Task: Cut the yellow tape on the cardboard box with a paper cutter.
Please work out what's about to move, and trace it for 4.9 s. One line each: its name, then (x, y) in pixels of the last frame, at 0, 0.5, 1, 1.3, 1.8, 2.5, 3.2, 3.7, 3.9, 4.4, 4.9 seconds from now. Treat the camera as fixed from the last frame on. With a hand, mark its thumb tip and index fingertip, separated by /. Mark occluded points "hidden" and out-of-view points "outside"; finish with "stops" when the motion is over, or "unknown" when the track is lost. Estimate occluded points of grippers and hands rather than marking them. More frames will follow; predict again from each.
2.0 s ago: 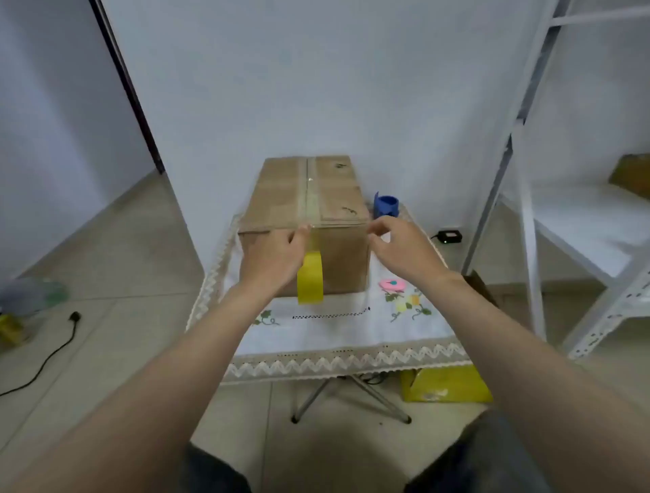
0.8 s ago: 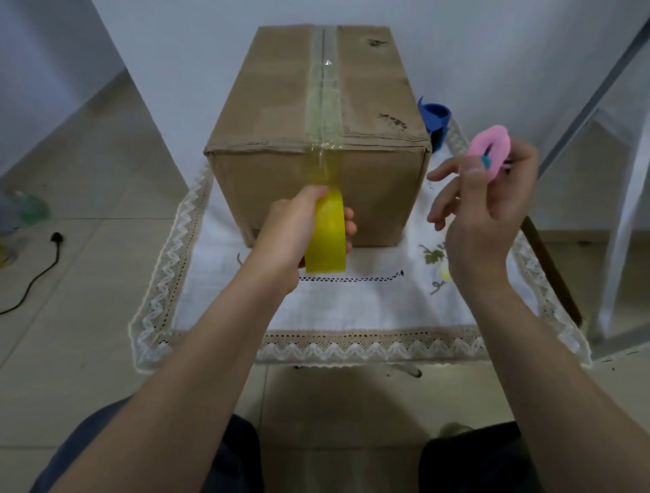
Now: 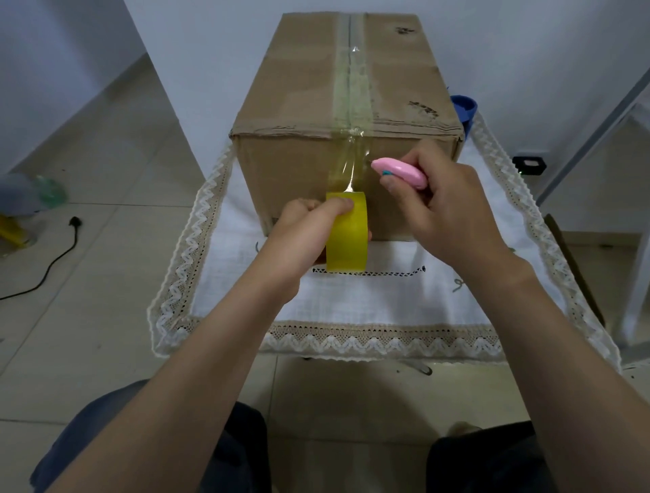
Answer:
yellow tape roll: (346, 232) (348, 232) (349, 233) (342, 233) (345, 234) (343, 235) (342, 234) (345, 235) (340, 256) (353, 250) (361, 250)
pink oval paper cutter: (399, 173) (387, 164) (369, 181) (366, 182) (357, 191) (347, 185) (359, 187) (377, 187) (392, 187) (432, 247) (431, 253)
left hand: (349, 201)/(347, 213) (353, 193)/(335, 186) (353, 201)/(338, 177) (358, 203)/(344, 174) (362, 217)/(340, 176) (359, 215)/(341, 175) (360, 214)/(341, 175) (358, 217)/(341, 177) (362, 236)/(345, 178) (373, 221)/(343, 177) (380, 217)/(348, 178)
right hand: (389, 175)/(402, 181) (381, 168)/(369, 152) (354, 185)/(373, 178) (351, 189)/(374, 182) (344, 198)/(367, 189) (329, 189)/(353, 182) (344, 190)/(366, 186) (361, 190)/(385, 189) (373, 192)/(400, 190) (424, 248)/(435, 254) (368, 201)/(374, 245)

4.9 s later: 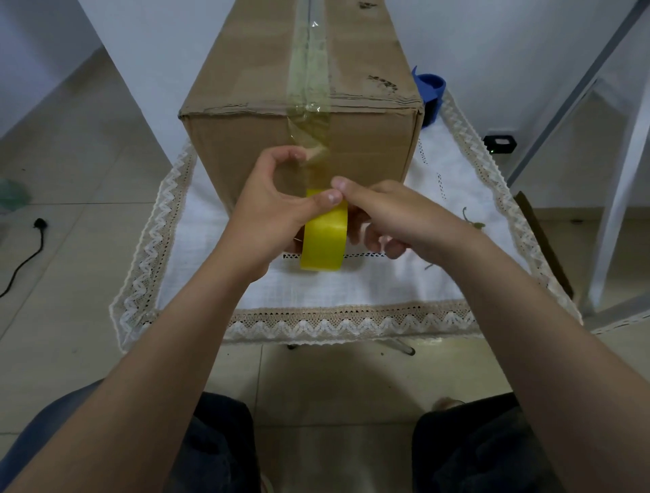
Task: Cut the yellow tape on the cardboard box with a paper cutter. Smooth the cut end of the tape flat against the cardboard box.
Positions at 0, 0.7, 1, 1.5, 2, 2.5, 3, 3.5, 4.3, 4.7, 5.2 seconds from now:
yellow tape roll: (324, 230) (440, 227) (453, 197) stops
left hand: (343, 195)/(309, 157) (303, 145)/(309, 154) (307, 140)/(312, 152) (298, 147)/(308, 158) (293, 149)/(303, 163) (289, 150)/(300, 167) (294, 150)/(298, 162) (294, 149)/(298, 160) stops
right hand: (331, 180)/(340, 226) (399, 205)/(428, 215) (440, 199)/(452, 210) (371, 137)/(368, 174) (317, 139)/(309, 167) (304, 146)/(308, 168) (310, 143)/(312, 165) (307, 84)/(332, 95) (280, 136)/(318, 106) (292, 123)/(321, 111) (307, 115)/(328, 111)

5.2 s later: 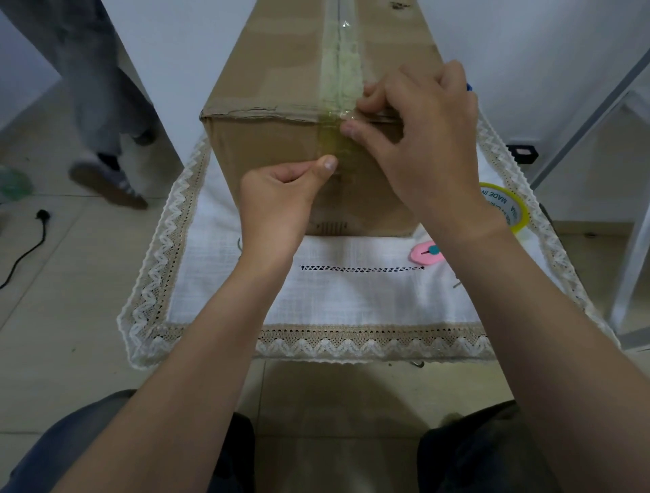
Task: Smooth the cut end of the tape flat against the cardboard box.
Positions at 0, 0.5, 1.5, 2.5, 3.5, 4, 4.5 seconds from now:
left hand: (330, 157)/(328, 162) (332, 157)/(328, 159) (328, 164)/(316, 204) (345, 129)/(321, 91) (338, 154)/(316, 100) (343, 113)/(322, 101) (327, 106)/(324, 95)
right hand: (346, 119)/(367, 116) (362, 113)/(371, 114) (344, 164)/(375, 117) (351, 129)/(379, 123) (341, 153)/(369, 110) (346, 110)/(366, 118) (354, 112)/(360, 107)

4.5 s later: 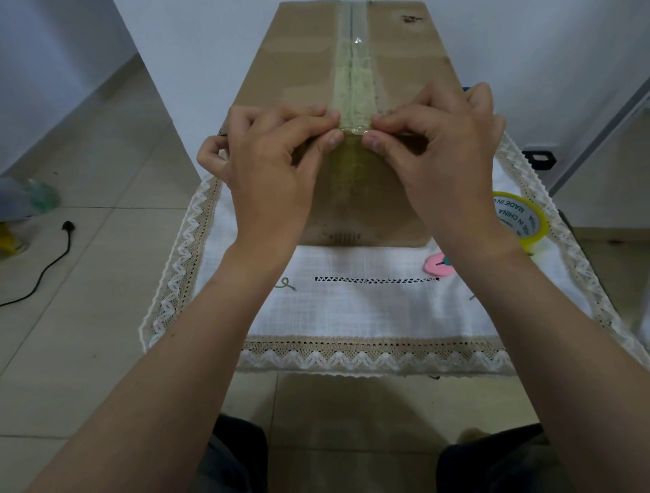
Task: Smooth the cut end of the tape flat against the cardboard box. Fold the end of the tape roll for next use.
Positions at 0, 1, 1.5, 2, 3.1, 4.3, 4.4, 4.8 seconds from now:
yellow tape roll: (510, 224) (510, 224) (510, 224) (510, 224) (510, 224) (413, 261) (399, 273) (374, 270)
pink oval paper cutter: (442, 264) (442, 264) (442, 264) (442, 264) (468, 261) hidden hidden hidden
left hand: (339, 121)/(337, 111) (349, 196)/(328, 114) (356, 176)/(328, 113) (389, 191)/(376, 182) (420, 233)/(421, 251) (427, 258)/(430, 252) (417, 286)/(417, 277) (398, 294)/(391, 292)
right hand: (366, 127)/(373, 121) (354, 188)/(380, 122) (354, 180)/(384, 122) (465, 174)/(458, 154) (452, 254)/(456, 238) (443, 227)/(437, 211) (430, 231)/(424, 208) (397, 264)/(400, 251)

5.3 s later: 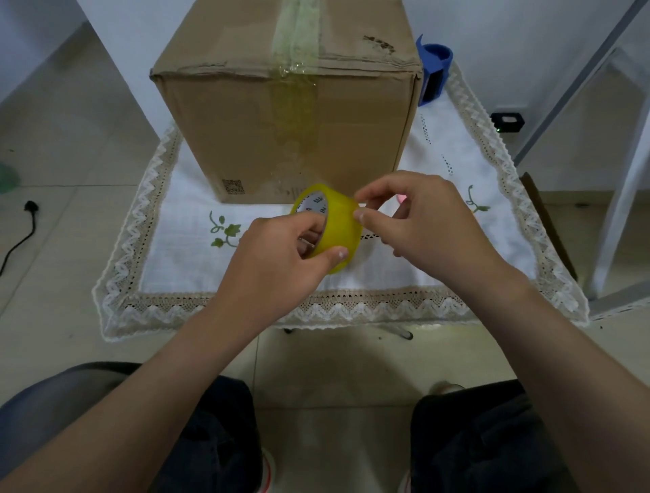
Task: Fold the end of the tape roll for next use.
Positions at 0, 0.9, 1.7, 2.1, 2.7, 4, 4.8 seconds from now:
yellow tape roll: (326, 228) (335, 222) (333, 222) (336, 224) (344, 220) (334, 228) (345, 229)
left hand: (344, 248)/(338, 244) (359, 243)/(343, 240) (359, 234)/(342, 239) (360, 233)/(337, 241) (363, 225)/(350, 229) (358, 236)/(338, 246) (365, 220)/(349, 231)
right hand: (357, 210)/(356, 204) (374, 205)/(376, 212) (366, 206)/(362, 195) (371, 206)/(375, 214) (376, 198)/(384, 209) (361, 201)/(357, 205) (369, 190)/(368, 194)

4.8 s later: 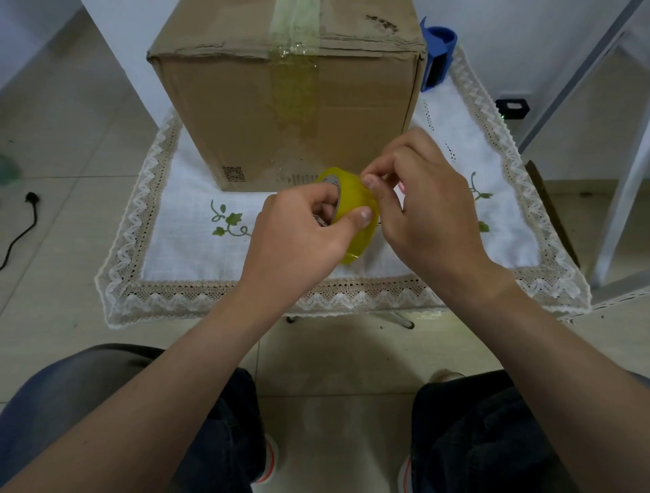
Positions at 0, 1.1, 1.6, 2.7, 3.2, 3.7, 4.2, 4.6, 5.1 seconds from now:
yellow tape roll: (346, 215) (344, 225) (342, 232) (340, 226) (342, 229) (340, 230) stops
left hand: (367, 205)/(351, 218) (336, 174)/(343, 183) (336, 174)/(339, 172) (339, 174)/(346, 181) (340, 180)/(350, 185) (337, 177)/(347, 181) (334, 178)/(344, 182) (335, 177)/(343, 179) (333, 175)/(336, 184)
right hand: (371, 175)/(370, 179) (365, 171)/(364, 176) (359, 175)/(358, 180) (369, 170)/(361, 175) (364, 178)/(351, 173) (369, 176)/(349, 177) (362, 178)/(350, 182) (353, 179)/(345, 169) (349, 182)/(344, 185)

